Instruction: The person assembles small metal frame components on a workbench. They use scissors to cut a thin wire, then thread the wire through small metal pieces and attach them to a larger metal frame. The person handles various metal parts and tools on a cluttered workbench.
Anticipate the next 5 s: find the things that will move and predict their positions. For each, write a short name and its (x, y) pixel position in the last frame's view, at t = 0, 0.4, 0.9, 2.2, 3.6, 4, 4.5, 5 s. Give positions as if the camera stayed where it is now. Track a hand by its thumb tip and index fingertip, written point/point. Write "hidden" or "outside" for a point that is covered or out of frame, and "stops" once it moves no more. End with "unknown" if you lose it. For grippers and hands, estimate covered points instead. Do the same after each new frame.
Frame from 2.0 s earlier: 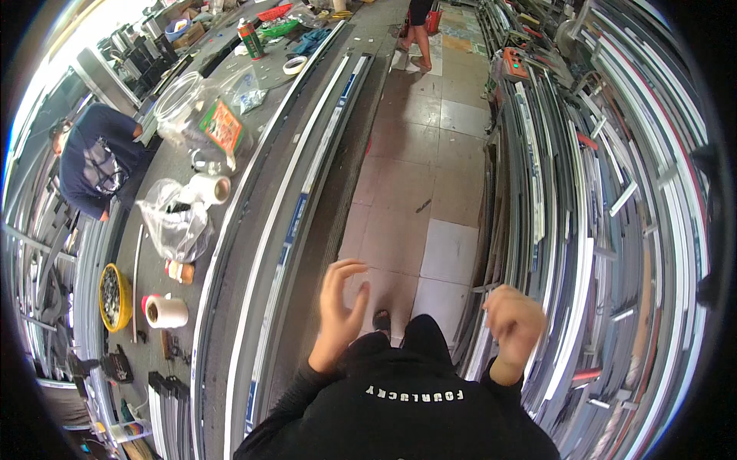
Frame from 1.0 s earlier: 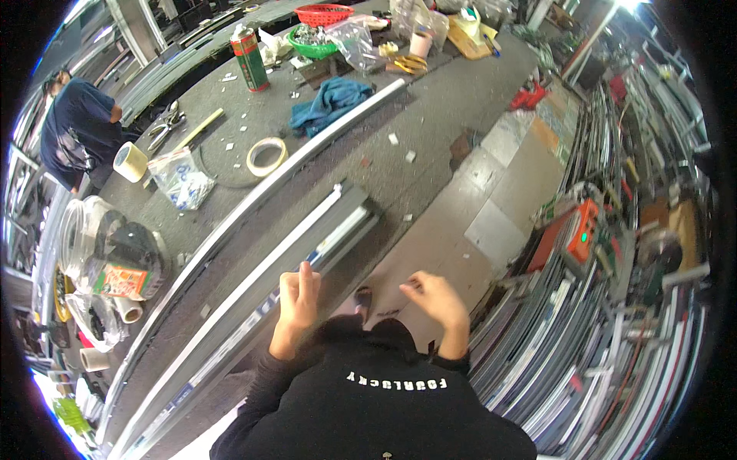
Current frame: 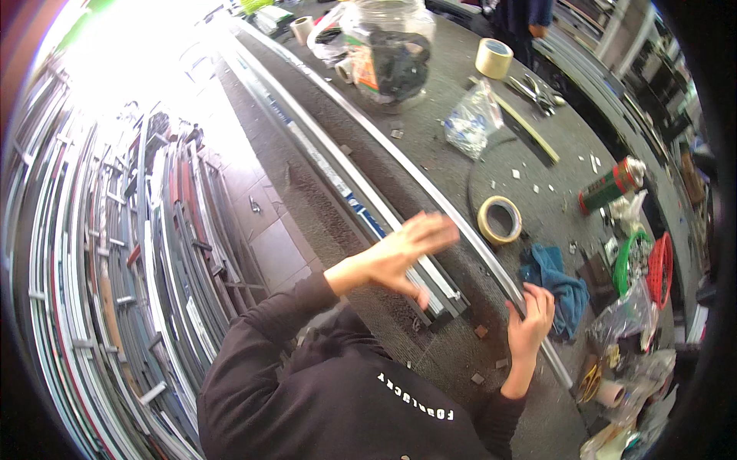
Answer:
long grey aluminium profile: (397, 155) (272, 98) (242, 92) (305, 185) (490, 409) stops
thin dark wire: hidden hidden hidden hidden (490, 442) (516, 441) (540, 439) (521, 448)
left hand: (423, 305)/(454, 234) (304, 74)/(310, 80) (265, 73)/(257, 76) (246, 83)/(249, 80) (471, 384)/(492, 380) (533, 449)/(524, 449) (549, 439)/(534, 440) (542, 441)/(524, 442)
right hand: (510, 303)/(524, 295) (490, 360)/(523, 333) (369, 243)/(387, 235) (313, 224)/(356, 188) (490, 459)/(498, 451) outside unknown

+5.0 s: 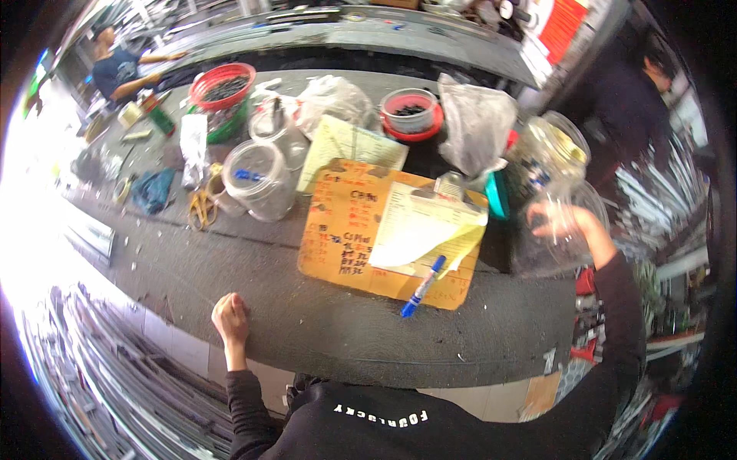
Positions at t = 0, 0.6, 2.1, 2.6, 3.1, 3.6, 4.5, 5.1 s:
thin dark wire: (190, 304) (196, 286) hidden hidden (229, 290) stops
red plastic basket of black parts: (223, 86) (223, 86) (223, 86) (223, 86) (245, 81) (251, 78) (261, 73) (206, 93)
left hand: (234, 293)/(239, 309) (232, 296)/(230, 291) (130, 283)/(128, 292) (145, 280)/(149, 288) (142, 343)/(144, 345) (148, 337)/(148, 340) (157, 344)/(159, 347) (107, 351)/(108, 353)
right hand: (534, 238)/(530, 221) (572, 208)/(574, 200) (657, 129)/(661, 148) (284, 139)/(292, 123) (253, 110)/(265, 104) (257, 107)/(265, 102) (270, 98)/(278, 94) (147, 186)/(150, 182)

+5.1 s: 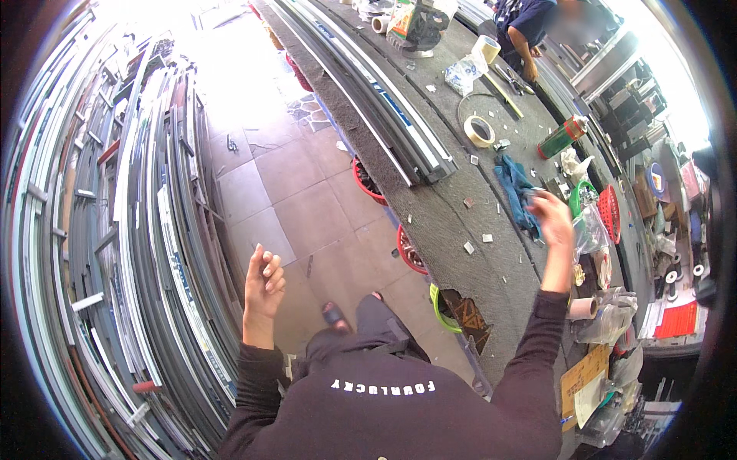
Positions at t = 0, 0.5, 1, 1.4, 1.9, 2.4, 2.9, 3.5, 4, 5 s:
thin dark wire: (484, 330) (484, 330) (484, 330) (484, 330) (484, 330) (484, 330) (484, 330) (484, 330) (484, 330) (443, 291)
left hand: (256, 247)/(266, 260) (295, 173)/(301, 184) (406, 125)/(406, 125) (409, 131)/(417, 128) (414, 117)/(419, 118) (408, 104)/(415, 104) (405, 96)/(410, 97) (294, 62)/(292, 58) (314, 129)/(314, 129) (414, 189)/(457, 184)
right hand: (540, 202)/(536, 194) (432, 146)/(430, 144) (420, 178)/(423, 172) (406, 179)/(407, 180) (443, 155)/(443, 150) (470, 172)/(467, 177) (602, 200)/(604, 203) (466, 182)/(463, 181) (434, 196)/(446, 196) (430, 212)/(429, 219)

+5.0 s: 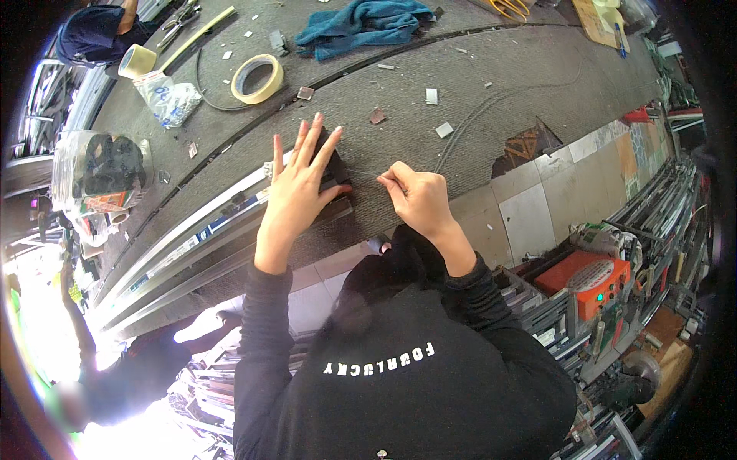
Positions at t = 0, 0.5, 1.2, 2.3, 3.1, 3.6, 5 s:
gold-handled scissors: (507, 7) (507, 7) (585, 60) (660, 163) (673, 119) (672, 85) (668, 71)
thin dark wire: (455, 138) (498, 114) (603, 87) (659, 60) hidden hidden hidden
left hand: (345, 190)/(343, 131) (419, 173)/(419, 173) (561, 93)/(553, 101) (670, 67)/(664, 67) unknown
right hand: (383, 177)/(393, 179) (465, 118)/(472, 112) (590, 83)/(588, 83) (657, 164)/(657, 168) (673, 118)/(672, 125) (678, 90)/(670, 93) (674, 73)/(669, 81)

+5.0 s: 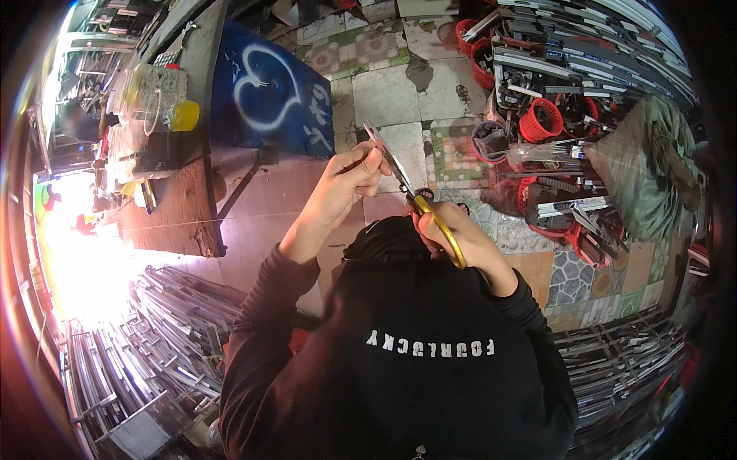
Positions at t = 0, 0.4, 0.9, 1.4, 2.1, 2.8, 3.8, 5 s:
gold-handled scissors: (417, 201) (423, 210) (430, 217) (425, 244) (377, 235) (193, 266) (131, 234) (116, 212)
thin dark wire: (322, 187) (305, 210) (312, 218) (369, 231) (187, 215) (144, 211) (144, 211) (133, 232)
left hand: (371, 147)/(391, 154) (381, 157)/(389, 182) (391, 175)/(396, 196) (387, 220)/(398, 228) (285, 375)/(288, 371) (194, 372)/(199, 368) (140, 288)/(139, 287) (117, 227)/(116, 225)
right hand: (424, 221)/(420, 235) (434, 218)/(438, 245) (442, 220)/(430, 245) (442, 245)/(448, 273) (388, 215)/(377, 251) (192, 277)/(211, 276) (131, 240)/(135, 237) (117, 236)/(117, 236)

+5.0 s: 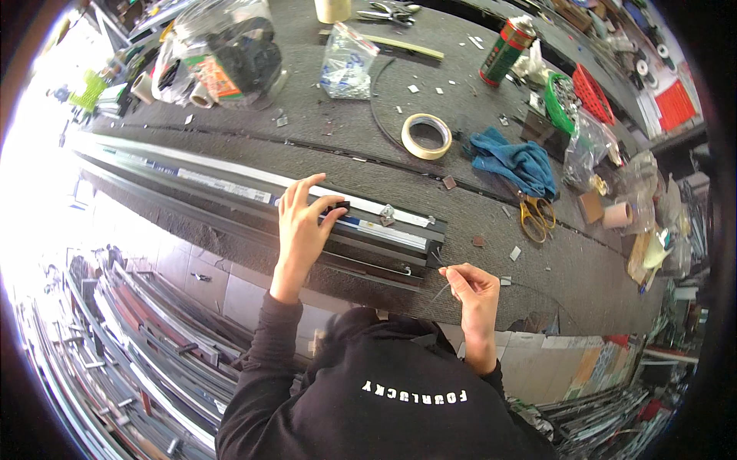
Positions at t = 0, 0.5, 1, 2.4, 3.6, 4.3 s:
thin dark wire: (442, 274) (434, 265) (420, 273) (419, 265) (420, 248) (416, 250)
small black plastic piece: (342, 206) (420, 244) (423, 248) (436, 248) (461, 257) (455, 261)
small metal bracket: (387, 220) (387, 220) (387, 220) (387, 220) (412, 236) (419, 240)
left hand: (343, 212)/(340, 197) (407, 245)/(423, 243) (412, 255)/(422, 254) (429, 264)/(433, 254) (400, 227)/(412, 227) (403, 230)/(417, 230)
right hand: (446, 273)/(441, 273) (447, 271)/(445, 272) (439, 277)/(439, 281) (432, 267)/(424, 266) (444, 249)/(444, 253) (432, 252)/(439, 250)

